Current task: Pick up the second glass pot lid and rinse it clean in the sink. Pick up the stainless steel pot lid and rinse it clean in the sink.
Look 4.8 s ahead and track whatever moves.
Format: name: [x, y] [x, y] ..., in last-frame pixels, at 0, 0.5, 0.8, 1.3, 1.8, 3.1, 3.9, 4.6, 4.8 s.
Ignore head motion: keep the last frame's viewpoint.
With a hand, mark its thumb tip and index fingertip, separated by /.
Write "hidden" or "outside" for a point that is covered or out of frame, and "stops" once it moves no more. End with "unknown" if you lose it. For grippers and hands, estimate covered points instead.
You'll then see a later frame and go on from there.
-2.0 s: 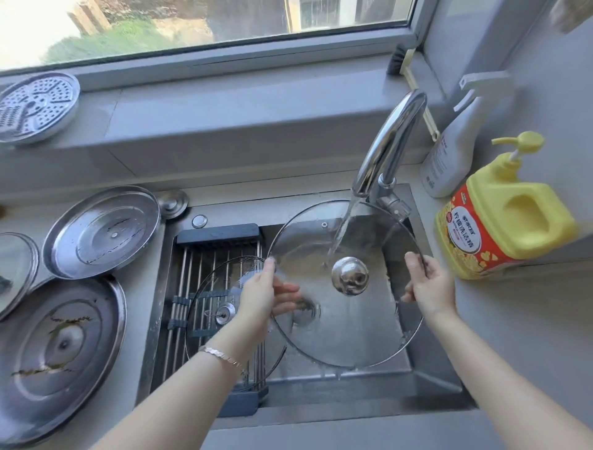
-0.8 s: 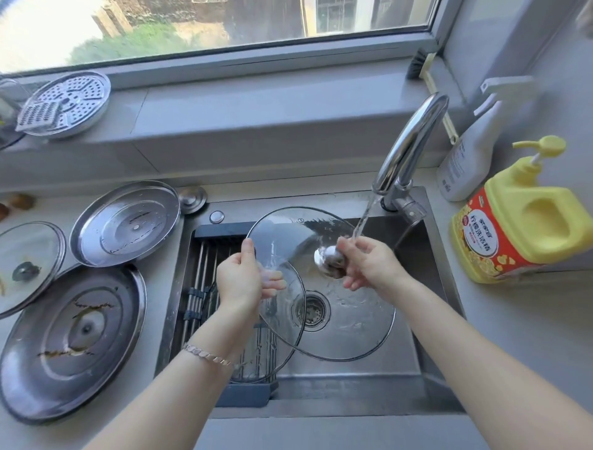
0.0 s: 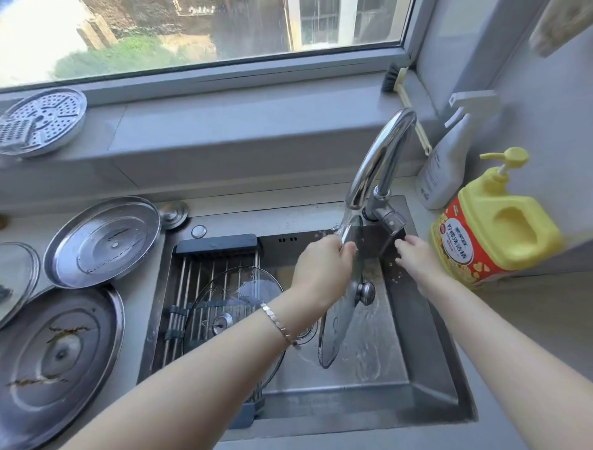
glass pot lid with shiny metal knob: [341, 290] [306, 302] [286, 322] [299, 348] [270, 359] [216, 312] [198, 310] stops
large stainless steel lid with black knob: [54, 362] [54, 362] [54, 362] [54, 362] [54, 362] [54, 362] [58, 368] [229, 357] [280, 329]
left hand: [350, 239]/[342, 263] [305, 245]/[295, 270] [292, 254]/[280, 282] [299, 273]/[289, 301] [239, 296]/[236, 327] [159, 388]/[173, 352] outside [137, 333]/[157, 346] [191, 302]/[205, 318]
right hand: [397, 241]/[398, 245] [357, 249]/[371, 234] [352, 299]/[344, 295] [356, 308]/[349, 296] [298, 332]/[304, 310] [210, 305]/[222, 279] [107, 365]/[112, 351] [300, 335]/[279, 308] [363, 285]/[355, 279]

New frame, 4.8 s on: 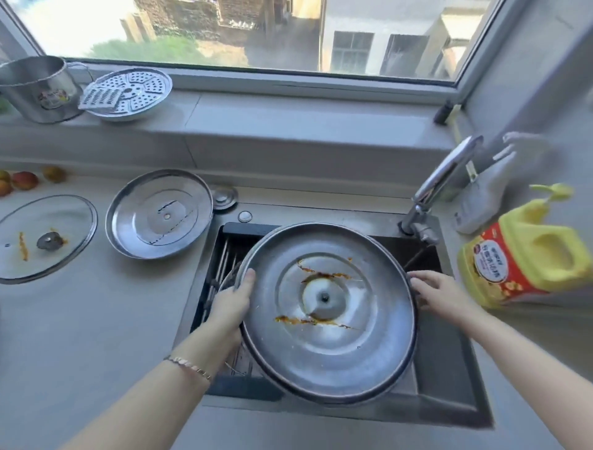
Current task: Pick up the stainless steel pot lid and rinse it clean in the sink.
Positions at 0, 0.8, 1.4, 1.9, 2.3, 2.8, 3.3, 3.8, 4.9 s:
large stainless steel lid with black knob: [327, 311] [358, 283] [361, 279] [361, 279] [376, 280] [384, 274] [355, 261] [339, 262] [393, 310]
left hand: [257, 270]/[263, 288] [307, 242]/[312, 262] [308, 238]/[314, 257] [308, 236]/[309, 257] [315, 243]/[324, 262] [321, 237]/[328, 256] [297, 232]/[297, 258] [299, 222]/[293, 251] [326, 277]/[332, 281]
right hand: [410, 282]/[401, 277] [428, 245]/[423, 246] [431, 249]/[427, 255] [409, 250]/[408, 232] [364, 261]/[373, 228] [350, 266]/[358, 229] [351, 305]/[351, 261] [387, 306]/[398, 281] [358, 283]/[348, 247]

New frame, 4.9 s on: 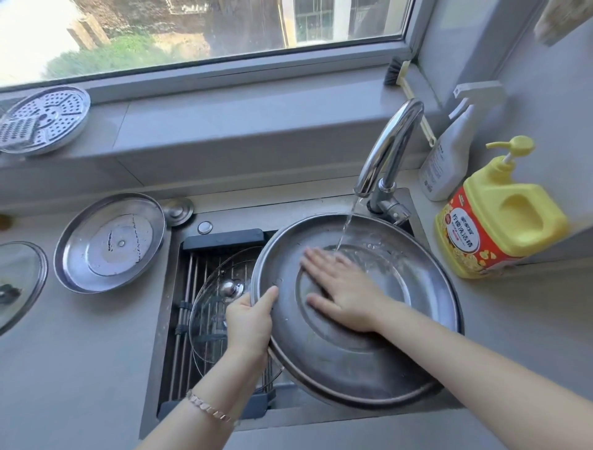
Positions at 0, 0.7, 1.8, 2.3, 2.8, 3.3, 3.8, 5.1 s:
large stainless steel lid with black knob: [357, 309] [373, 296] [325, 242] [313, 263] [359, 302] [391, 305] [335, 311] [346, 286]
left hand: [277, 289]/[283, 294] [290, 266]/[299, 283] [240, 238]/[252, 271] [236, 253]/[251, 285] [273, 300]/[288, 318] [409, 326]/[393, 305] [296, 258]/[304, 294] [301, 242]/[305, 283]
right hand: [311, 291]/[302, 248] [283, 259]/[291, 224] [299, 310]/[299, 272] [331, 308]/[340, 262] [413, 279]/[413, 269] [423, 262]/[424, 262] [333, 252]/[328, 241] [347, 199]/[349, 198]

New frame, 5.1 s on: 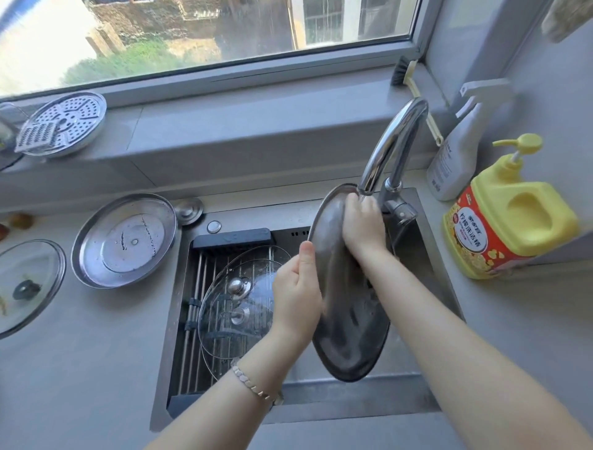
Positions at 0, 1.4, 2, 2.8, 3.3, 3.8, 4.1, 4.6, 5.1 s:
large stainless steel lid with black knob: [348, 282] [306, 243] [305, 249] [336, 295] [333, 299] [300, 266] [317, 270] [311, 257] [307, 262]
left hand: [305, 239]/[309, 279] [220, 237]/[256, 252] [216, 241]/[248, 250] [243, 246]/[271, 259] [258, 246]/[287, 264] [217, 228]/[245, 249] [252, 221]/[272, 250] [231, 210]/[252, 230] [225, 221]/[248, 244]
right hand: [352, 198]/[354, 197] [342, 252]/[373, 241] [340, 255]/[363, 231] [368, 227]/[362, 203] [283, 269]/[268, 231] [343, 231]/[338, 216] [341, 235]/[350, 239] [340, 227]/[335, 223] [337, 215]/[338, 237]

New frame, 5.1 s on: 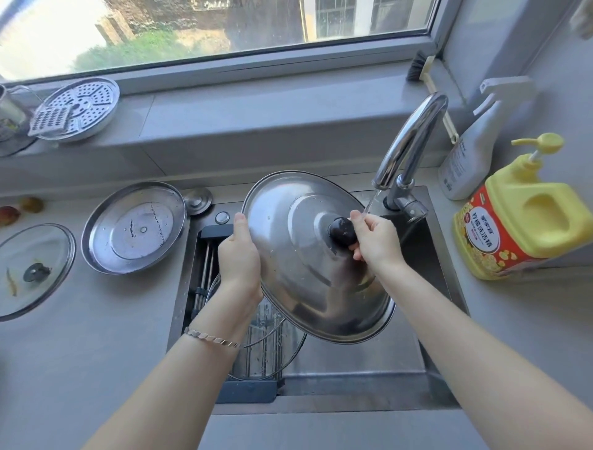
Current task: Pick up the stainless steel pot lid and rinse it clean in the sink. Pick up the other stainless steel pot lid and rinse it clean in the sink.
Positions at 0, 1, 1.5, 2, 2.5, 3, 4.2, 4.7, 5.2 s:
large stainless steel lid with black knob: [318, 255] [365, 260] [326, 309] [315, 304] [349, 293] [350, 282] [260, 300] [264, 304] [261, 308]
left hand: [238, 211]/[260, 234] [367, 200]/[365, 216] [307, 264]/[311, 270] [304, 263]/[309, 265] [304, 260]/[316, 272] [254, 331]/[265, 329] [137, 353]/[149, 351] [153, 338]/[165, 336] [157, 331]/[171, 328]
right hand: [349, 209]/[349, 232] [410, 261]/[405, 263] [398, 230]/[390, 224] [350, 259]/[348, 253] [359, 275]/[355, 284] [358, 265]/[354, 277] [219, 285]/[234, 276] [238, 293]/[244, 277] [234, 311]/[240, 292]

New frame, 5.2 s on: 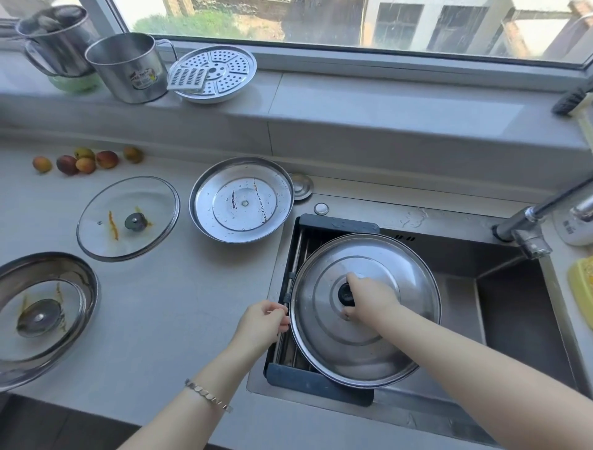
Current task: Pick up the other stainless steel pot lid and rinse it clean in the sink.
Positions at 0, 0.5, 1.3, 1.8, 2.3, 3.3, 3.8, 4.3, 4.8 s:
large stainless steel lid with black knob: [365, 309] [358, 331] stops
smaller stainless steel lid with raised rim: [242, 200] [241, 201] [433, 292] [491, 299] [485, 275] [522, 291] [547, 297] [555, 309] [557, 305]
chrome faucet handle: [535, 246] [535, 246] [535, 246] [541, 243] [557, 245] outside hidden hidden hidden
left hand: [276, 308]/[287, 309] [236, 237]/[239, 240] [372, 234]/[377, 254] [432, 253]/[436, 268] [429, 235]/[433, 248] [448, 239]/[451, 264] [460, 242]/[475, 268] [463, 253]/[471, 274] [469, 250]/[476, 284]
right hand: [344, 306]/[353, 289] [343, 241]/[343, 239] [537, 281]/[530, 265] [547, 261]/[522, 250] [549, 261]/[537, 260] [509, 283]/[499, 239] [488, 310]/[464, 264] [490, 262]/[480, 226] [504, 251]/[515, 223]

